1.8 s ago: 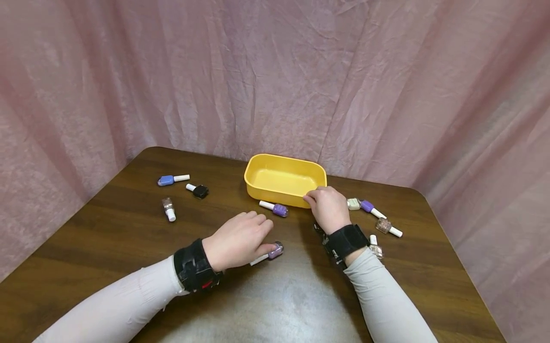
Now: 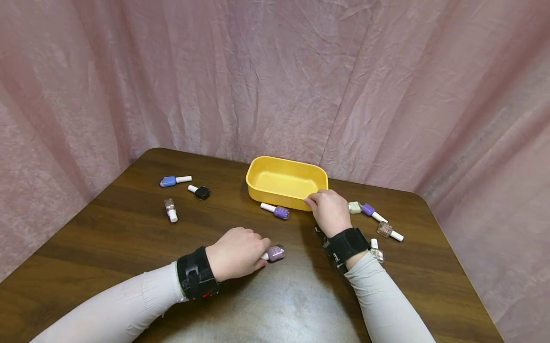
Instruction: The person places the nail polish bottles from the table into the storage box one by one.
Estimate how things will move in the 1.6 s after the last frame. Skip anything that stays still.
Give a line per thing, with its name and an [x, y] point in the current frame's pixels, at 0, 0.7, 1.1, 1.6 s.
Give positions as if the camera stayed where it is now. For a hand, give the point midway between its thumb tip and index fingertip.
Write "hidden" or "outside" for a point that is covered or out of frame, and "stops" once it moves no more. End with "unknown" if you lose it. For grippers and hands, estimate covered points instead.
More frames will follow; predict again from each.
mauve nail polish bottle: [271, 254] [271, 255] [270, 252] [274, 234]
left hand: [261, 257] [260, 255] [260, 253] [263, 237]

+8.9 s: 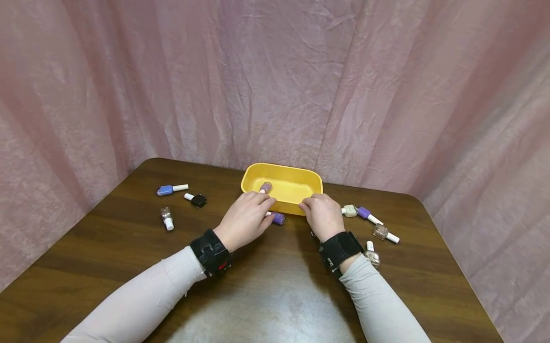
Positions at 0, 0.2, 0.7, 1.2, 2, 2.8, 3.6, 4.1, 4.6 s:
left hand: [273, 209] [272, 212] [268, 217] [267, 220] [266, 220] [264, 218] [266, 220] stops

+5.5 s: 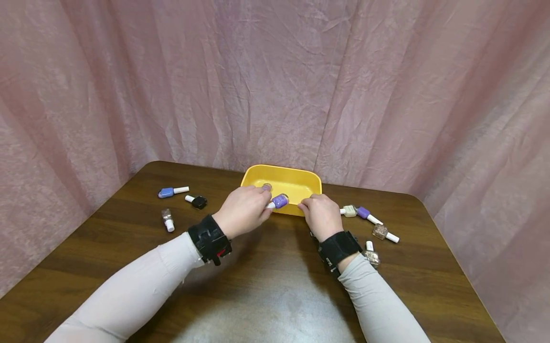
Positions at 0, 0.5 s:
purple nail polish bottle: [278, 202] [275, 189]
left hand: [267, 205] [264, 194]

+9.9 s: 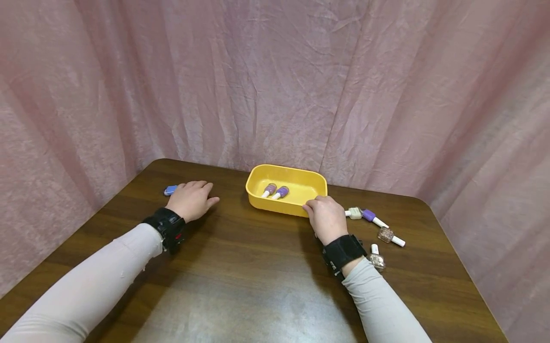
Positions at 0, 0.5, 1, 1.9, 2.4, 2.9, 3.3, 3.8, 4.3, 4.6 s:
black nail polish bottle: hidden [205, 200] [205, 201] [205, 202] [206, 200] [212, 196] [221, 194] [234, 192] [247, 191] [253, 190]
left hand: [213, 191] [207, 198] [204, 201] [203, 203] [205, 202] [210, 198] [219, 196] [233, 195] [245, 193] [251, 192]

